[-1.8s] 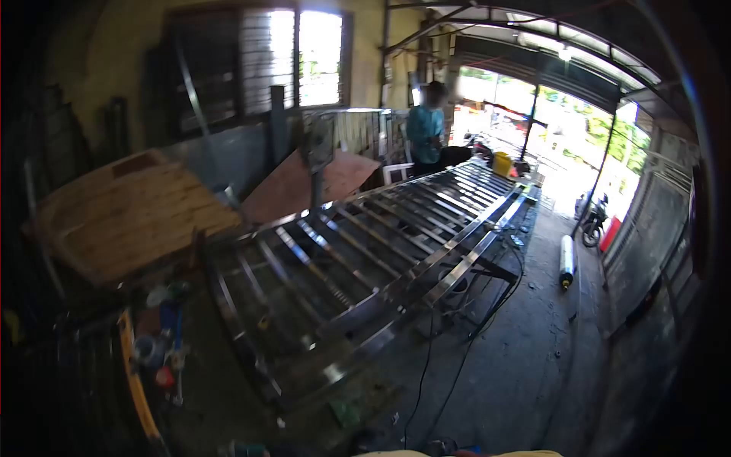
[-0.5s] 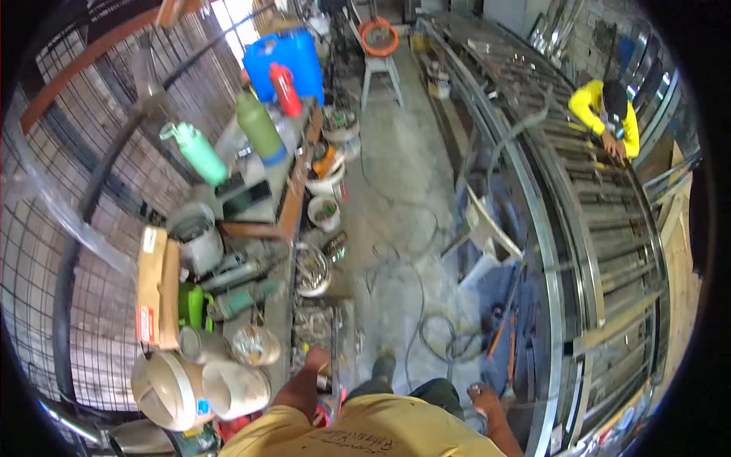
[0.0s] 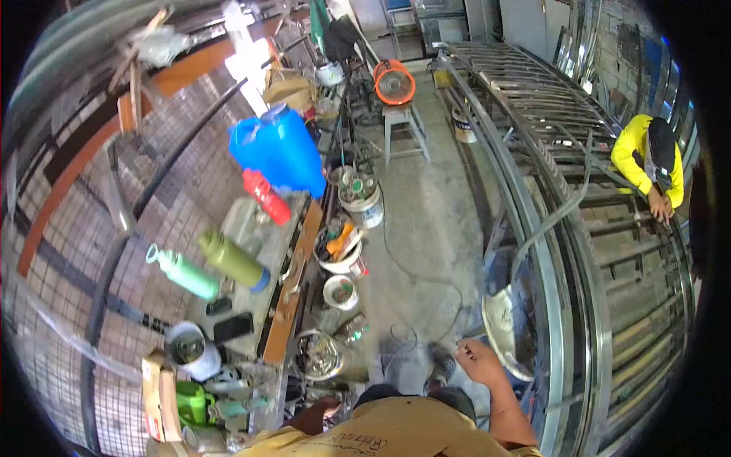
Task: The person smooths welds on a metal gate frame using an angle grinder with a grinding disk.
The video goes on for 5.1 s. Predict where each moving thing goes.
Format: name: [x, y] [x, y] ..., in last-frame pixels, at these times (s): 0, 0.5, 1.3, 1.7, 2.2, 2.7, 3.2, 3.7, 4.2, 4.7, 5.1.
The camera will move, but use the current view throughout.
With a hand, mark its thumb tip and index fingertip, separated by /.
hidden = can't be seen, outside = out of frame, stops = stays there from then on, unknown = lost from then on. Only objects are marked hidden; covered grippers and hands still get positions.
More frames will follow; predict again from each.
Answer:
grey cable with metal clamp: hidden hidden hidden [309, 70] [309, 70] [311, 69] [316, 50] [309, 34] [286, 35] [283, 48] [283, 46]
left hand: [343, 403]/[336, 411] [369, 284]/[368, 284] [361, 188]/[361, 191] [359, 169]/[362, 173] [345, 123]/[345, 125] [342, 110]/[340, 111] [321, 75]/[317, 78] [329, 55]/[325, 59] [331, 71]/[330, 77] [323, 59]/[321, 63] [322, 61]/[320, 65]
right hand: [456, 355]/[460, 347] [470, 247]/[469, 245] [413, 117]/[415, 120] [360, 87]/[359, 90] [324, 89]/[324, 87] [322, 86]/[323, 84] [322, 61]/[323, 62] [321, 44]/[323, 46] [296, 36]/[293, 38] [285, 55]/[283, 55] [283, 52]/[281, 52]

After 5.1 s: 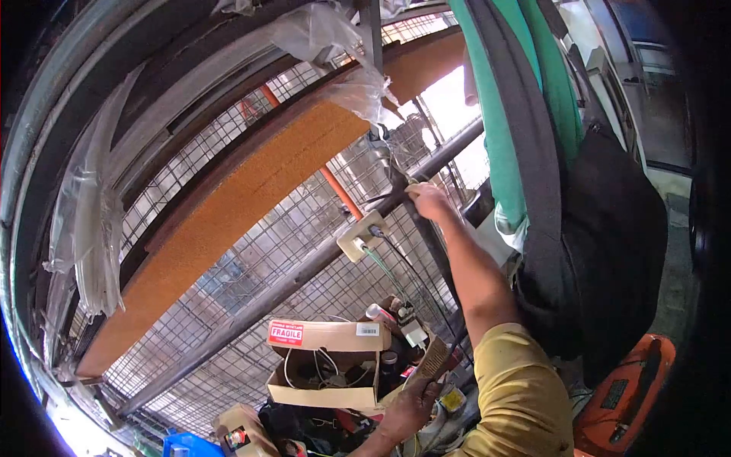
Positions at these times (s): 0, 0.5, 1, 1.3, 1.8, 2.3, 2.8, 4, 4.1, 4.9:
grey cable with metal clamp: [403, 177] [421, 190] stops
dark power cord with black plug: [380, 199] [379, 203] [377, 206] [377, 203] [377, 184] [359, 174] [347, 187] [359, 197] [357, 198] [227, 237]
left hand: [436, 385]/[432, 380] [437, 380]/[434, 374] [445, 402]/[441, 397] [453, 397]/[451, 391] [436, 397]/[433, 383] [441, 402]/[441, 389] [440, 394]/[441, 389] [445, 390]/[444, 379] [442, 393]/[440, 383] [427, 331]/[420, 316]
right hand: [409, 193]/[407, 189] [353, 201]/[352, 202] [386, 200]/[385, 194] [386, 202]/[381, 195] [405, 184]/[399, 184] [395, 184]/[390, 184] [380, 190]/[380, 189] [332, 205]/[351, 185] [339, 206]/[347, 185] [219, 250]/[230, 238]

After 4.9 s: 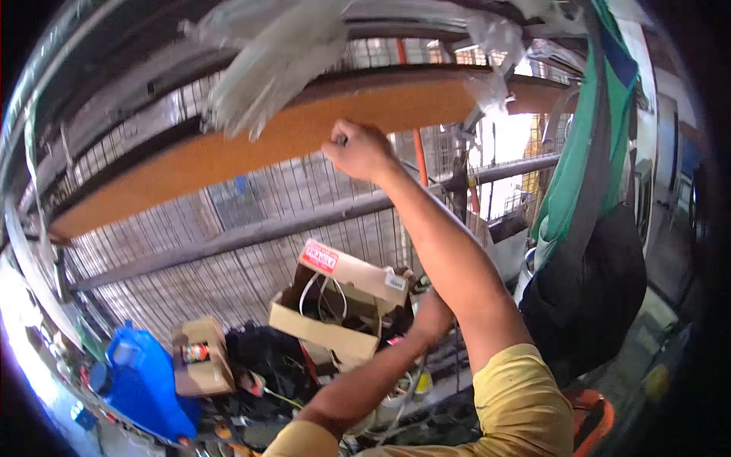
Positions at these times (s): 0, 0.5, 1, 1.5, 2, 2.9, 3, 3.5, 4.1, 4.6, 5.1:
dark power cord with black plug: [343, 139] [447, 285] [439, 290] [422, 285] [428, 284] hidden hidden hidden hidden hidden hidden
left hand: [460, 296]/[454, 283] [436, 315]/[433, 308] [424, 296]/[423, 287] [407, 289]/[405, 284] [417, 292]/[417, 276] outside/[316, 456] outside unknown
right hand: [329, 146]/[339, 142] [444, 292]/[449, 286] [440, 290]/[445, 289] [426, 288]/[430, 287] [430, 288]/[433, 284] [397, 367]/[403, 347] [330, 416]/[332, 396] unknown

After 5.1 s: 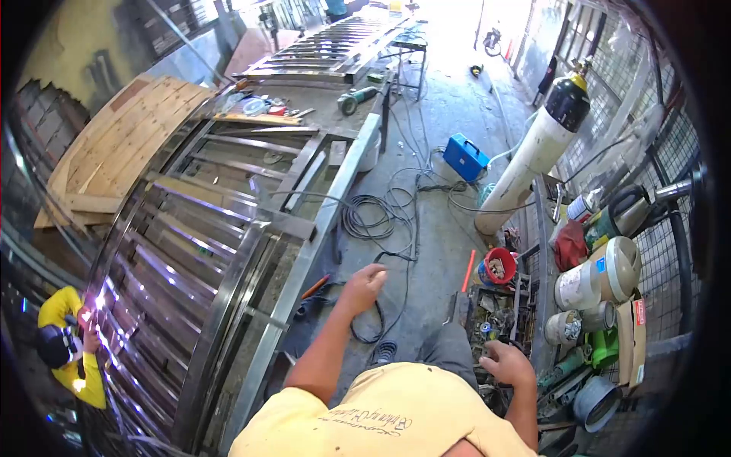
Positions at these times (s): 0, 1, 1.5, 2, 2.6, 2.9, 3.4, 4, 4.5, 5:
black power cord with yellow-faced plug: hidden hidden hidden [377, 53] [377, 53] [377, 53] [380, 54] [377, 48] [448, 52] [486, 29]
left hand: [384, 274]/[383, 270] [426, 132]/[425, 135] [395, 50]/[395, 52] [384, 49]/[384, 50] [371, 41]/[363, 47] [372, 49]/[372, 56] [374, 43]/[371, 44] [370, 48]/[371, 49] [371, 44]/[371, 53] [422, 68]/[420, 70]
right hand: [484, 361]/[491, 347] [496, 127]/[497, 126] [468, 88]/[470, 89] [461, 71]/[463, 72] [416, 45]/[417, 47] [390, 36]/[391, 38] [378, 41]/[380, 43] [379, 31]/[379, 34] [439, 41]/[439, 43] [469, 22]/[469, 24]

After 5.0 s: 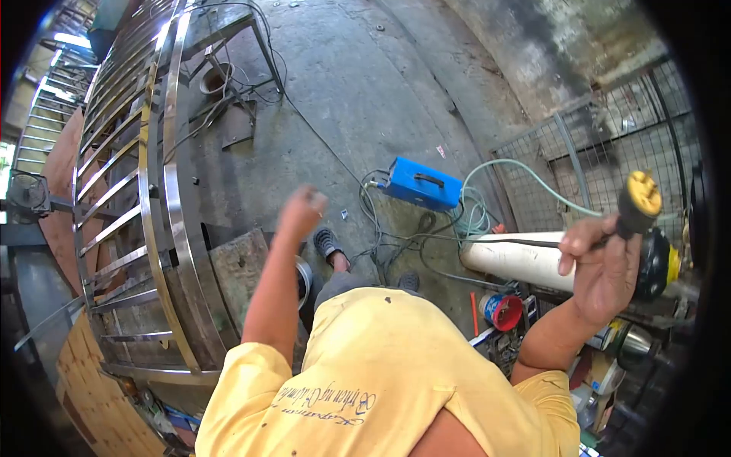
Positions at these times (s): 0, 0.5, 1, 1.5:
black power cord with yellow-faced plug: [637, 203] [370, 227] [375, 249] [375, 249]
black angle grinder power cord: hidden hidden [379, 333] [350, 298]
left hand: [322, 199]/[312, 191] [350, 309]/[332, 298] [367, 349]/[366, 346] [334, 326]/[339, 320]
right hand: [623, 239]/[607, 212] [438, 283]/[433, 261] [391, 332]/[376, 312] [379, 319]/[384, 314]

